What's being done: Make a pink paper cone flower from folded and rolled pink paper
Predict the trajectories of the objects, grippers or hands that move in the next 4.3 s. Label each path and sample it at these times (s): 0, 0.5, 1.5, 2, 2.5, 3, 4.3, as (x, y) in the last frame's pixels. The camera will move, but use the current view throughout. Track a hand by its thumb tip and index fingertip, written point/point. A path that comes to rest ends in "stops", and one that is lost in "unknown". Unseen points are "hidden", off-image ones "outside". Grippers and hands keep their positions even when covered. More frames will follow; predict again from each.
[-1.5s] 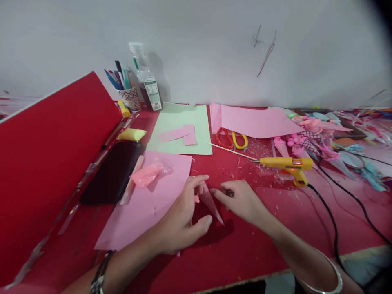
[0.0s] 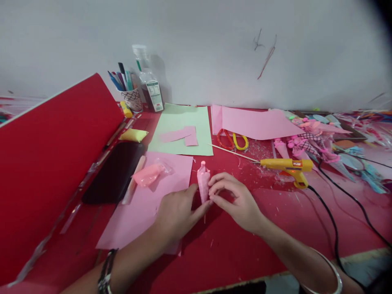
pink paper cone with decorated swirl top: (203, 183) (203, 187) (209, 190) (210, 194) (211, 195) (210, 192) (213, 197)
left hand: (208, 200)/(197, 200) (208, 201)/(202, 207) (211, 204)/(206, 211) (214, 208)/(211, 214) (214, 209)/(209, 215) (213, 208)/(208, 215) (212, 208)/(203, 205)
right hand: (212, 197)/(210, 199) (229, 188)/(225, 191) (231, 184)/(225, 180) (227, 191)/(219, 183) (227, 189)/(226, 190) (226, 194)/(230, 172) (214, 216)/(207, 190)

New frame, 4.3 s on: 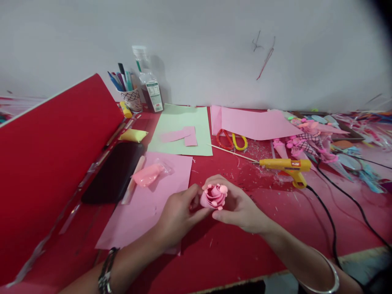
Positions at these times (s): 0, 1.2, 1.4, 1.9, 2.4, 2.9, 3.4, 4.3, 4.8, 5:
pink paper cone with decorated swirl top: (213, 197) (208, 197) (206, 201) (207, 202) (207, 202) (206, 201) (204, 187) (209, 184) stops
left hand: (212, 208)/(203, 205) (201, 195)/(196, 206) (201, 191)/(197, 204) (201, 192)/(211, 182) (213, 203)/(218, 185) (205, 200)/(192, 213) (205, 202)/(193, 208) (209, 198)/(202, 208) stops
right hand: (213, 215)/(206, 190) (214, 191)/(216, 203) (215, 190)/(216, 200) (204, 214)/(199, 205) (208, 208)/(206, 210) (218, 185)/(218, 189) (210, 202)/(211, 205) (229, 177)/(228, 177) (233, 177)/(225, 175) (229, 183)/(223, 178)

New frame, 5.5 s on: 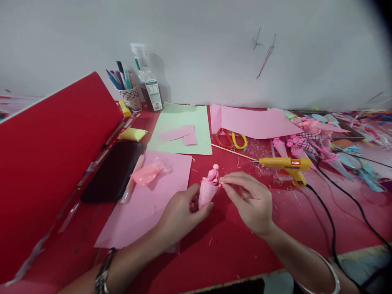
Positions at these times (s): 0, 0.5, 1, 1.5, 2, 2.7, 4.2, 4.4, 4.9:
pink paper cone with decorated swirl top: (208, 189) (207, 192) (207, 192) (207, 193) (206, 189) (214, 199) (215, 178) (220, 172) (236, 167)
left hand: (210, 203)/(203, 205) (209, 206)/(204, 203) (208, 205)/(201, 206) (207, 206)/(200, 205) (207, 203)/(202, 204) (204, 203)/(205, 194) (209, 201)/(208, 210) (202, 192)/(205, 199) (199, 193)/(209, 186)
right hand: (226, 185)/(221, 183) (221, 192)/(218, 191) (222, 191)/(219, 189) (221, 193)/(218, 193) (224, 199)/(222, 194) (209, 206)/(202, 191) (211, 191)/(201, 192) (216, 182)/(204, 188) (235, 186)/(234, 191)

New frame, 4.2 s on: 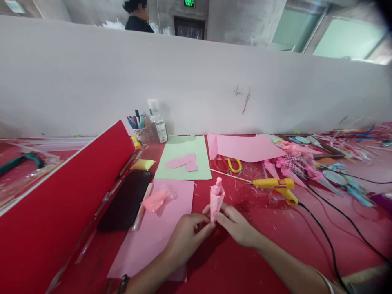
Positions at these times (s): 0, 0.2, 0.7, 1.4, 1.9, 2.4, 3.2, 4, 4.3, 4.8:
pink paper cone with decorated swirl top: (216, 200) (220, 195) (232, 190) (306, 162) hidden hidden hidden hidden hidden hidden
plastic bag of pink clay: (156, 200) (156, 200) (156, 200) (156, 200) (156, 200) (156, 200) (156, 200) (163, 197) (164, 196) (182, 203)
left hand: (213, 223)/(213, 233) (206, 214)/(210, 221) (204, 216)/(212, 208) (212, 223)/(217, 231) (212, 224)/(215, 235) (212, 225)/(215, 236) (211, 222)/(214, 225) (170, 199)/(161, 192) (169, 197)/(162, 195) (186, 210)/(187, 201)
right hand: (214, 212)/(205, 214) (217, 203)/(208, 211) (233, 207)/(233, 212) (300, 173)/(311, 182) (300, 183)/(298, 177) (292, 187)/(287, 183) (311, 172)/(308, 166) (217, 207)/(211, 206) (202, 213)/(195, 210) (191, 210)/(180, 209)

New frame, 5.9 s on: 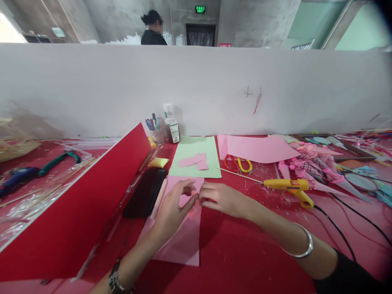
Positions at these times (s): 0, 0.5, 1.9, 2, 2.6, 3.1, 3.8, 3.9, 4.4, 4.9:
pink paper sheet: (179, 224) (179, 224) (174, 218) (173, 215) (193, 196) (213, 158) (225, 192) (225, 195) (220, 213) (213, 218)
plastic bag of pink clay: (195, 205) (200, 200) (172, 191) (172, 199) (167, 186) (173, 181) (175, 177) (175, 177) hidden hidden
left hand: (196, 195)/(196, 184) (197, 205)/(199, 205) (164, 178)/(166, 184) (167, 181)/(168, 189) (158, 176)/(161, 181) (170, 175)/(172, 167) (212, 171)/(214, 182) (208, 167)/(206, 182) (210, 167)/(206, 175) (203, 168)/(195, 180)
right hand: (202, 204)/(201, 206) (201, 204)/(201, 206) (195, 260)/(200, 260) (196, 255)/(200, 256) (230, 182)/(227, 184) (258, 146)/(260, 148) (219, 172)/(216, 173) (223, 165)/(219, 160) (216, 166)/(221, 174) (211, 177)/(225, 187)

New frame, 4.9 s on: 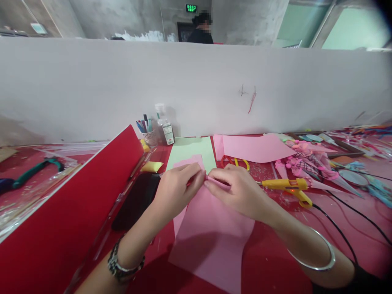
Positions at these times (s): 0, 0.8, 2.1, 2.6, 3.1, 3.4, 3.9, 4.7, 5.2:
pink paper sheet: (213, 231) (215, 234) (221, 229) (208, 231) (210, 230) (210, 230) (210, 232) (205, 223) (210, 217)
left hand: (200, 174)/(192, 187) (200, 170)/(192, 187) (199, 167)/(201, 170) (202, 172)/(199, 181) (202, 175)/(198, 181) (203, 176)/(201, 177) (200, 179)/(198, 182) (194, 172)/(195, 177) (189, 168)/(191, 165)
right hand: (209, 184)/(225, 194) (211, 183)/(231, 191) (213, 173)/(226, 179) (207, 179)/(224, 182) (212, 181)/(228, 184) (212, 182)/(228, 185) (211, 183)/(228, 186) (214, 184)/(229, 185) (218, 175)/(233, 178)

